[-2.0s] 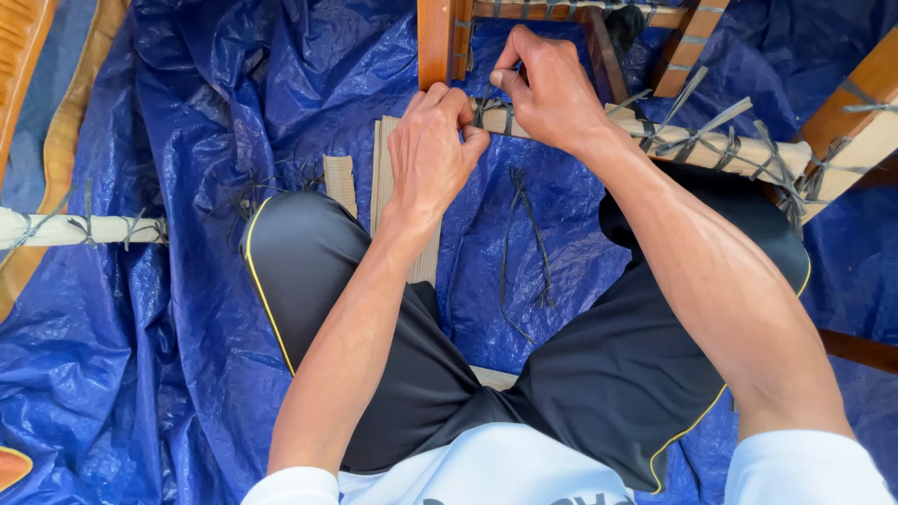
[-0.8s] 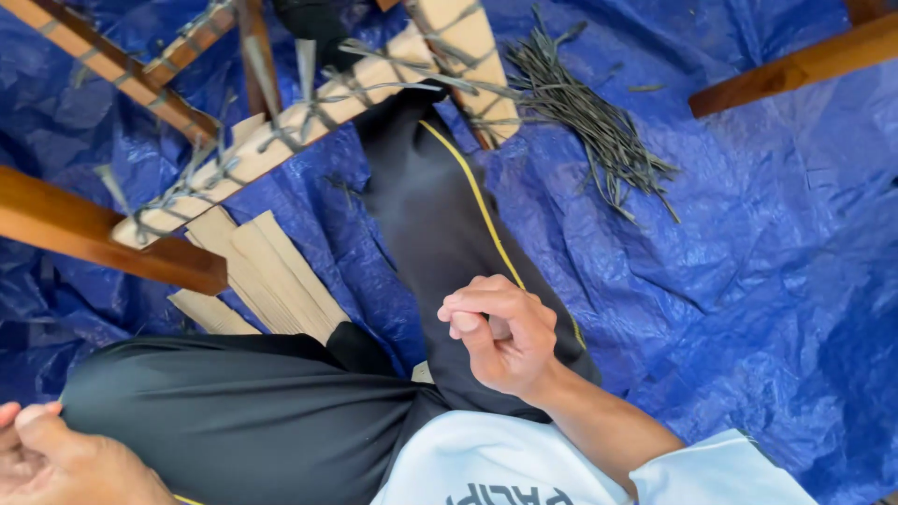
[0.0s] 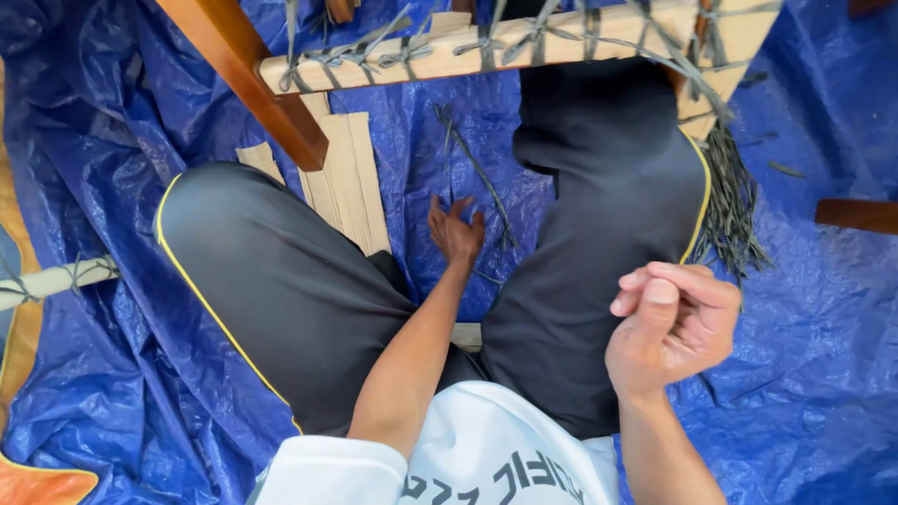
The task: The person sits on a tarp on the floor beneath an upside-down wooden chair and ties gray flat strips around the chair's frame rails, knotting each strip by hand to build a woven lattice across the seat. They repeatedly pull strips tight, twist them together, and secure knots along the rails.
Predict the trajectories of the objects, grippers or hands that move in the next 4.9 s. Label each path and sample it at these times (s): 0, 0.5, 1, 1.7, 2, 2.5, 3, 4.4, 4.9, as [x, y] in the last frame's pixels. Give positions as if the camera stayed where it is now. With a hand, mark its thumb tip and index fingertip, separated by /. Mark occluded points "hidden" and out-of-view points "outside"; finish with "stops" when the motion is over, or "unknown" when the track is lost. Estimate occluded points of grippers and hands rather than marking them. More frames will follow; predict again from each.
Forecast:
bunch of gray flat strips: [474, 171] [475, 175] [480, 161] [433, 182] [447, 196] [422, 171] [415, 189] [352, 207] [336, 211]
left hand: [479, 215]/[467, 200] [505, 195]/[497, 173] [490, 172]/[492, 163] [455, 206]/[456, 208] [447, 194]/[447, 194] [374, 78]/[351, 13] [335, 76]/[338, 16] [212, 87]/[240, 108] [162, 98]/[198, 124]
right hand: [664, 279]/[665, 277] [645, 261]/[651, 263] [643, 252]/[648, 256] [476, 232]/[486, 191] [477, 249]/[465, 244] [474, 254]/[462, 256] [470, 258]/[460, 261] [453, 273]/[446, 282] [471, 272]/[466, 250]

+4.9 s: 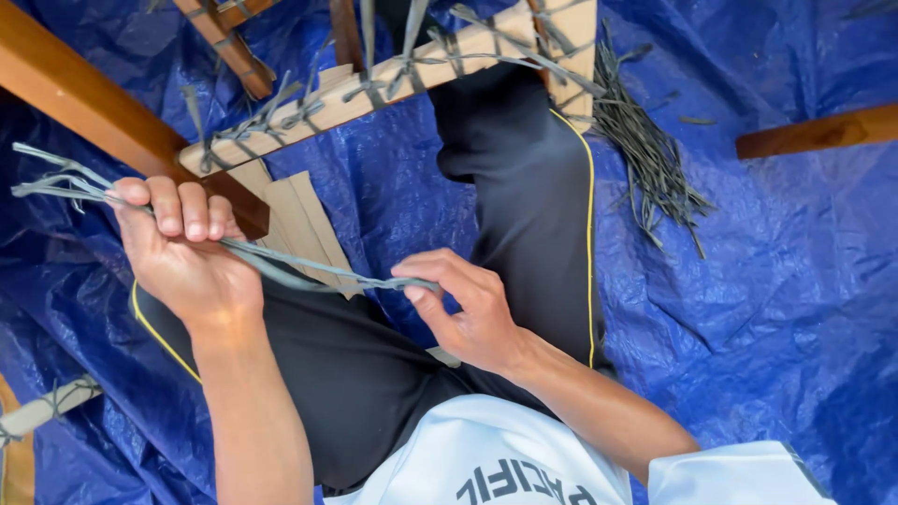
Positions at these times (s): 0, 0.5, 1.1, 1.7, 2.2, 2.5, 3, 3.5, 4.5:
bunch of gray flat strips: [274, 257] [348, 238] [370, 257] [385, 276] [387, 281] [380, 286] [473, 245] [657, 276] [407, 318]
left hand: [112, 193]/[147, 209] [309, 218]/[337, 223] [343, 229]/[368, 243] [343, 227]/[371, 241] [328, 222]/[349, 231] [316, 219]/[342, 230] [240, 203]/[266, 202] [326, 216]/[352, 219] [355, 269]/[342, 262]
right hand: [414, 286]/[404, 267] [394, 297]/[401, 241] [396, 294]/[406, 262] [400, 295]/[405, 286] [398, 303]/[418, 312] [393, 314]/[413, 320] [457, 271]/[442, 290] [602, 278]/[587, 285] [414, 320]/[403, 317]

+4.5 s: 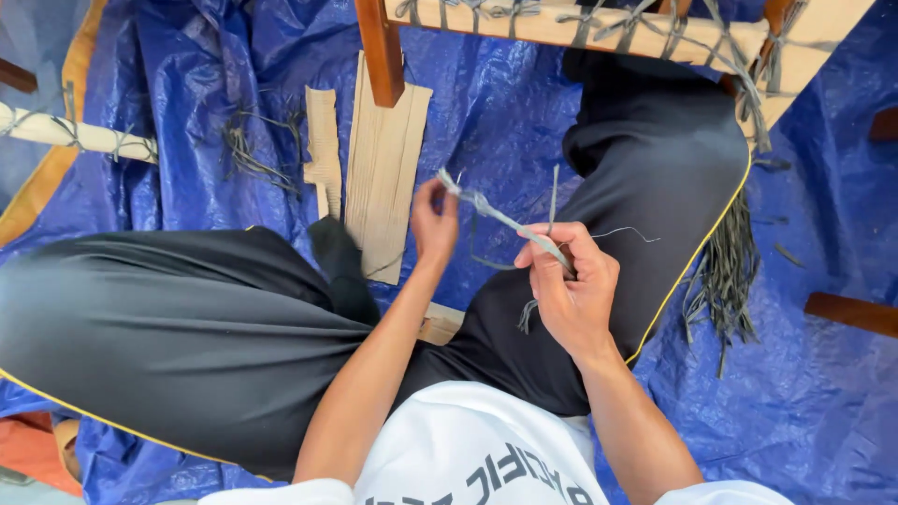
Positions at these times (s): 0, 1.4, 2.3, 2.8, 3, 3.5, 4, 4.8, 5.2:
bunch of gray flat strips: [533, 237] [516, 217] [481, 128] [464, 146] [465, 150] [463, 140] [464, 128] outside outside
long cardboard strip: [361, 161] [361, 161] [361, 161] [357, 157] [362, 156] [334, 140] [252, 121] outside outside
wide cardboard strip: [391, 180] [421, 176] [395, 169] [388, 193] stops
left hand: [453, 192]/[444, 180] [428, 212]/[417, 202] [431, 206]/[421, 190] [415, 197]/[416, 198] [407, 196]/[411, 194] [400, 183]/[374, 176] [354, 160]/[351, 172] outside [375, 50]/[367, 43]
right hand: [540, 242]/[530, 235] [507, 220]/[499, 223] [482, 129]/[473, 130] [460, 151]/[453, 144] [459, 155]/[457, 147] [456, 142]/[454, 134] [454, 116]/[450, 118] outside outside/[461, 7]

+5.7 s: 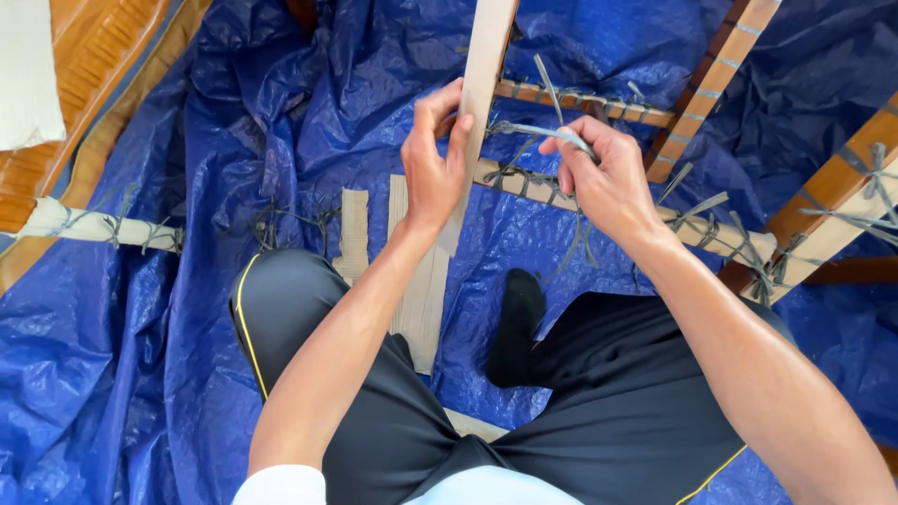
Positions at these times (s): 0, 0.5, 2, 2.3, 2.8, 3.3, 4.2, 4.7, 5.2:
bunch of gray flat strips: [572, 139] [607, 122] [599, 84] [511, 79] [448, 66] [444, 70] [429, 71] [435, 64] [436, 71]
long cardboard strip: [474, 105] [466, 122] [486, 63] [489, 44] [483, 51] [478, 56] stops
left hand: [469, 117]/[461, 103] [476, 97]/[457, 61] [489, 111]/[465, 51] [483, 117]/[460, 62] [480, 119]/[455, 64] [442, 77]/[454, 74] [438, 60]/[446, 77] [441, 57]/[449, 76] [443, 64]/[444, 85]
right hand: [560, 135]/[547, 155] [603, 120]/[585, 140] [614, 57]/[618, 47] [511, 85]/[495, 71] [462, 83]/[461, 79] [452, 78]/[464, 72] [453, 95]/[501, 86] [470, 88]/[505, 81] [499, 97]/[469, 92]

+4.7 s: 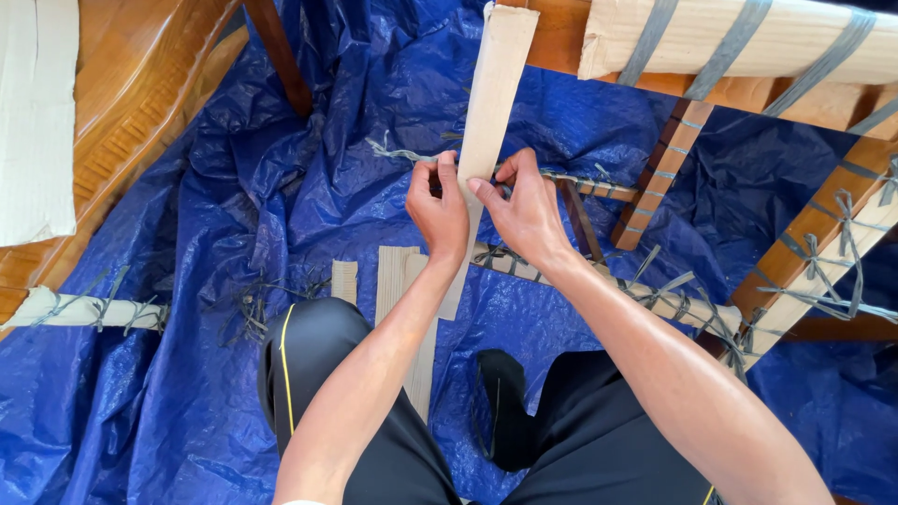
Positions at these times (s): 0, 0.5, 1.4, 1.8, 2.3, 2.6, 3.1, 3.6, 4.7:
bunch of gray flat strips: [442, 161] [444, 169] [461, 172] [466, 168] [472, 163] [467, 173] [470, 173] [474, 156] [484, 169]
left hand: [447, 155]/[453, 169] [450, 163]/[450, 179] [463, 191]/[456, 183] [465, 172]/[459, 170] [455, 176]/[464, 154] [455, 168]/[455, 159] [469, 145]/[464, 180] [471, 150]/[478, 161] [480, 174]/[476, 153]
right hand: [474, 182]/[504, 176] [501, 193]/[474, 188] [465, 167]/[472, 157] [469, 182]/[467, 173] [465, 165]/[465, 163] [472, 180]/[467, 164] [473, 166]/[478, 162] [477, 168]/[485, 159] [477, 159]/[495, 161]

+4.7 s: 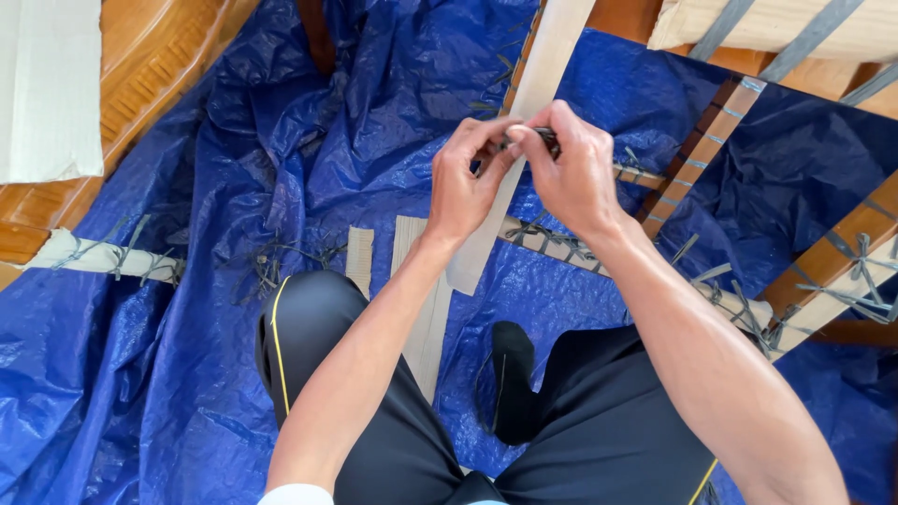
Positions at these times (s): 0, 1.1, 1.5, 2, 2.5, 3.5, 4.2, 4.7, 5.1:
bunch of gray flat strips: [519, 139] [492, 126] [490, 137] [499, 124] [507, 130] stops
left hand: [514, 143]/[512, 121] [484, 141]/[479, 137] [492, 137]/[484, 137] [485, 139]/[486, 130] [493, 136]/[501, 119] [497, 109]/[502, 104] [496, 120]/[501, 110] stops
right hand: [514, 126]/[533, 130] [503, 125]/[509, 121] [501, 141]/[489, 125] [503, 117]/[511, 123] [502, 133]/[509, 129] [510, 125]/[517, 111] [510, 126]/[521, 118] [508, 117]/[516, 104] [513, 121]/[525, 113]

